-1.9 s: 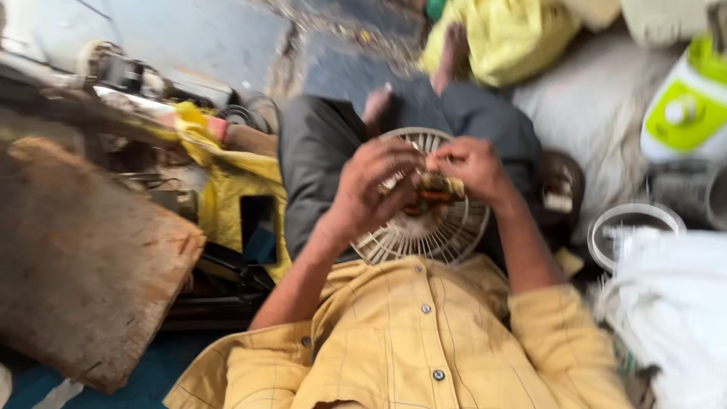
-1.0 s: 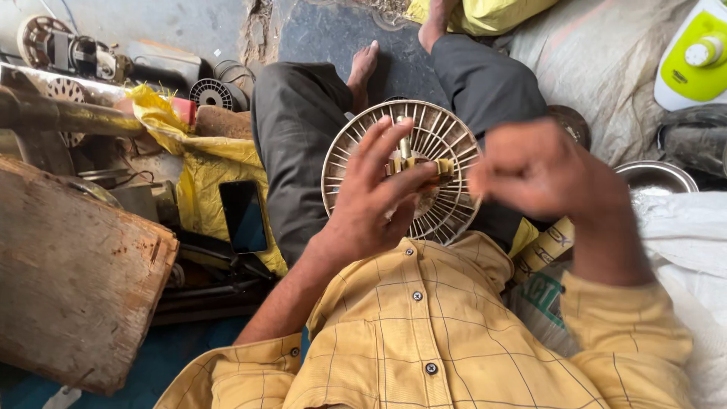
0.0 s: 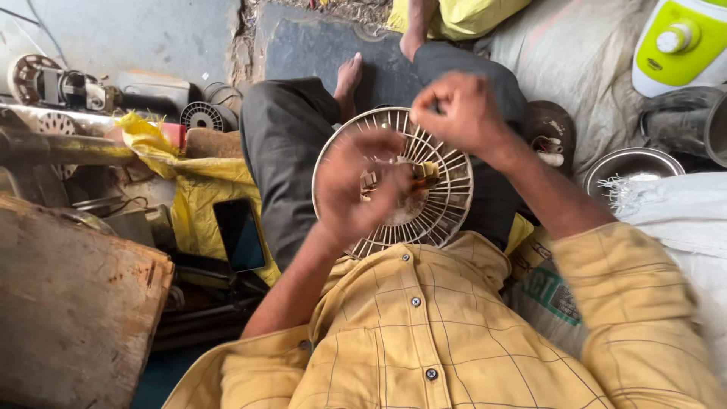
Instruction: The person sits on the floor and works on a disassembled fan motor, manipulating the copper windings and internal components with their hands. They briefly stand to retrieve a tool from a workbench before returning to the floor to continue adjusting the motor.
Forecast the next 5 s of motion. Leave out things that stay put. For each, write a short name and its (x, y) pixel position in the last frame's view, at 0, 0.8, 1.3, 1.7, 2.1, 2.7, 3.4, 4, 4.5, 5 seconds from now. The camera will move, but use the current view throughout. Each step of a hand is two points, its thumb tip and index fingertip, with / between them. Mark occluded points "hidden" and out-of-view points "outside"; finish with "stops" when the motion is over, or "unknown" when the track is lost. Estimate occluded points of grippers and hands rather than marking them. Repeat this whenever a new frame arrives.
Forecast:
fan motor stator with copper windings: (404, 177) (384, 184) (397, 180) (406, 173) (395, 180) (398, 175) (408, 169) (408, 166) (382, 171) (398, 173)
left hand: (399, 173)/(392, 162) (401, 145)/(398, 136) (414, 130)/(397, 121) (412, 210)/(414, 197) (389, 139)/(388, 128) (399, 139)/(398, 129) (409, 190)/(418, 177) (413, 184)/(419, 174) (409, 138)/(409, 126) (409, 122)/(407, 108)
right hand: (421, 115)/(428, 107) (402, 158)/(427, 160) (415, 104)/(424, 106) (427, 146)/(432, 138) (434, 218)/(428, 217) (418, 210)/(429, 205) (432, 190)/(433, 184) (442, 200)/(444, 196) (393, 190)/(418, 182) (406, 93)/(425, 87)

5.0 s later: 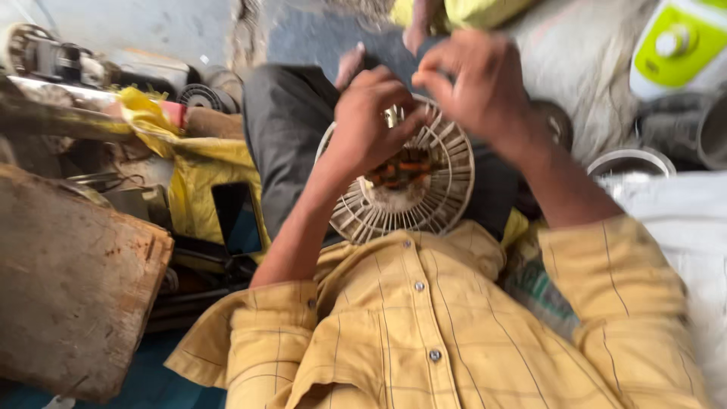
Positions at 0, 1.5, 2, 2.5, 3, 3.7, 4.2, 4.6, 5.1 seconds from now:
fan motor stator with copper windings: (401, 167) (399, 147) (409, 138) (413, 139) (414, 135) (405, 151) (412, 150) (408, 152) (418, 158)
left hand: (416, 117)/(414, 102) (405, 147)/(345, 50) (177, 96)/outside (408, 158)/(422, 138) (402, 142)/(409, 126) (386, 141)/(366, 98) (377, 170)/(367, 129) (385, 170)/(378, 135) (372, 143)/(385, 131)
right hand: (415, 87)/(433, 82) (444, 67)/(442, 66) (454, 128)/(437, 100) (428, 139)/(422, 112) (425, 122)/(411, 108) (440, 120)/(423, 113) (437, 157)/(434, 128) (426, 163)/(422, 135) (434, 137)/(420, 119)

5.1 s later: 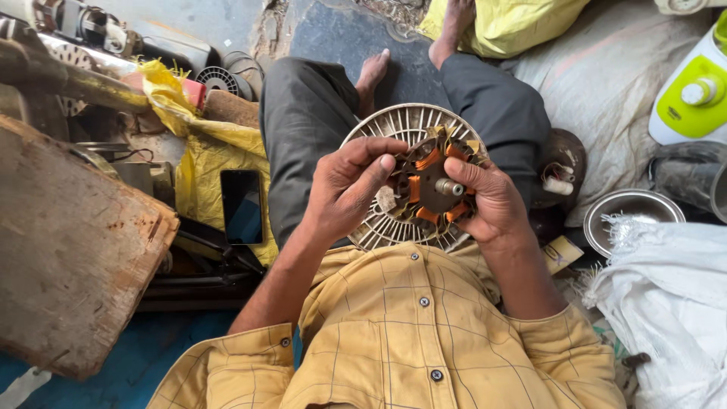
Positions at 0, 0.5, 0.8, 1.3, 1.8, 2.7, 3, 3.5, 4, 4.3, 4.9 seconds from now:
fan motor stator with copper windings: (434, 184) (429, 199) (428, 207) (434, 209) (439, 211) (432, 197) (416, 175) (426, 177) (428, 181) (416, 182) (428, 180)
left hand: (389, 163)/(404, 152) (404, 199)/(406, 169) (397, 203)/(404, 191) (407, 195)/(406, 191) (410, 224)/(405, 172) (417, 186)/(410, 181) (403, 189)/(388, 177) (414, 184)/(419, 169) (414, 187)/(420, 174) (438, 147)/(426, 140) (421, 213)/(432, 203)
right hand: (453, 164)/(440, 143) (443, 185)/(431, 165) (440, 193)/(434, 174) (450, 189)/(434, 179) (478, 165)/(432, 172) (449, 187)/(435, 169) (420, 190)/(412, 168) (424, 201)/(425, 170) (456, 181)/(448, 174) (442, 116)/(464, 111) (450, 162)/(451, 155)

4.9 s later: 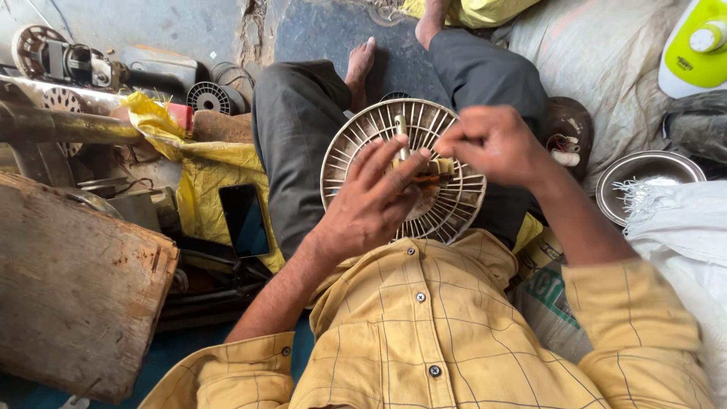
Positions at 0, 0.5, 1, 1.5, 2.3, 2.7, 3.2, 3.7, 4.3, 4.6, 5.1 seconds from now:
fan motor stator with copper windings: (416, 172) (406, 178) (406, 178) (414, 174) (415, 174) (408, 179) (402, 174) (417, 178) (418, 177) (408, 177) (402, 176)
left hand: (413, 206)/(422, 195) (403, 148)/(406, 137) (431, 135)/(430, 108) (419, 204)/(429, 194) (420, 197)/(412, 184) (421, 154)/(423, 143) (423, 126)/(414, 115) (421, 157)/(413, 142) (413, 167)/(416, 159) (416, 151)/(423, 141) (422, 132)/(422, 111)
right hand: (437, 149)/(436, 143) (435, 219)/(429, 210) (422, 120)/(432, 116) (459, 187)/(458, 182) (442, 129)/(447, 123) (433, 226)/(432, 217) (430, 136)/(454, 147) (436, 108)/(444, 106) (440, 108)/(445, 104) (438, 222)/(440, 219) (430, 151)/(425, 156)

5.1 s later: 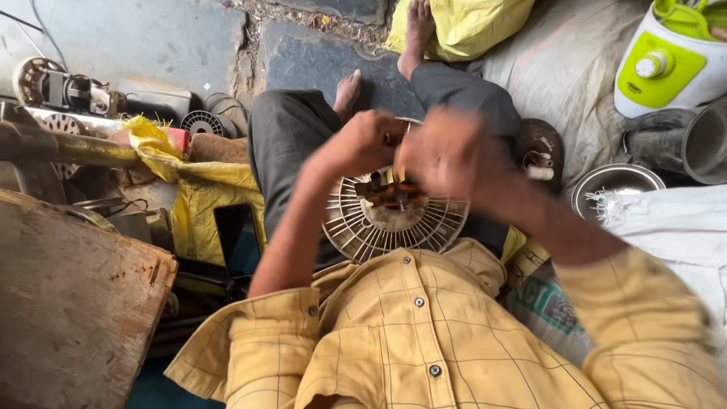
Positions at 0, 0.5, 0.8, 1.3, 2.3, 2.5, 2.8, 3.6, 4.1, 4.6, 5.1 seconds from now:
fan motor stator with copper windings: (392, 189) (407, 189) (400, 188) (390, 192) (404, 185) (407, 186) (399, 190) (399, 188) (342, 202) (397, 184) (403, 185)
left hand: (409, 147)/(408, 129) (411, 156)/(403, 149) (397, 166)/(402, 158) (403, 149)/(400, 133) (408, 214)/(411, 206) (413, 167)/(407, 154) (400, 165)/(401, 150) (385, 147)/(382, 142) (148, 404)/(159, 177) (410, 197)/(395, 174) (401, 192)/(387, 168)
right hand: (418, 162)/(413, 166) (417, 118)/(427, 113) (432, 229)/(432, 223) (406, 162)/(431, 174) (441, 167)/(447, 160) (421, 114)/(432, 113) (428, 222)/(429, 226) (452, 127)/(460, 120) (510, 180)/(457, 75) (429, 156)/(406, 140) (415, 165)/(401, 170)

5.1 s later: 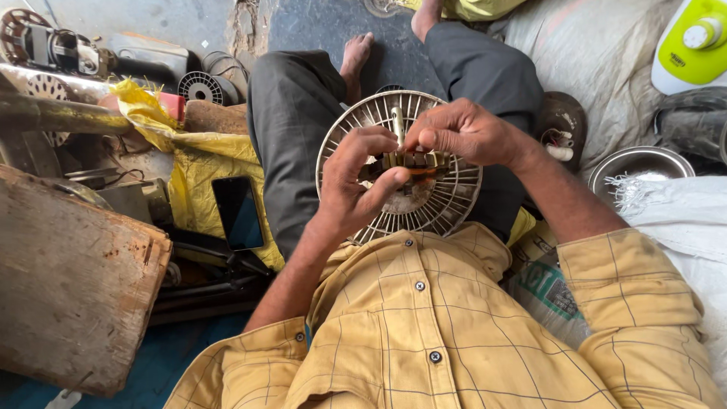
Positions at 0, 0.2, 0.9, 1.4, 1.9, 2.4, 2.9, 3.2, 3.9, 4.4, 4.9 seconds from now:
left hand: (407, 174)/(393, 148) (407, 175)/(389, 137) (402, 177)/(397, 146) (425, 188)/(433, 175) (422, 111)/(406, 105) (420, 194)/(428, 180) (406, 155)/(406, 143) (412, 170)/(412, 159) (412, 155)/(407, 146) (425, 181)/(439, 175) (411, 211)/(423, 191)
right hand: (423, 143)/(408, 148) (419, 154)/(407, 151) (417, 146)/(416, 142) (494, 224)/(477, 224) (430, 76)/(452, 72) (442, 121)/(448, 117) (435, 216)/(448, 221) (428, 95)/(434, 92) (429, 99)/(436, 94) (510, 108)/(528, 105) (439, 103)/(444, 97)

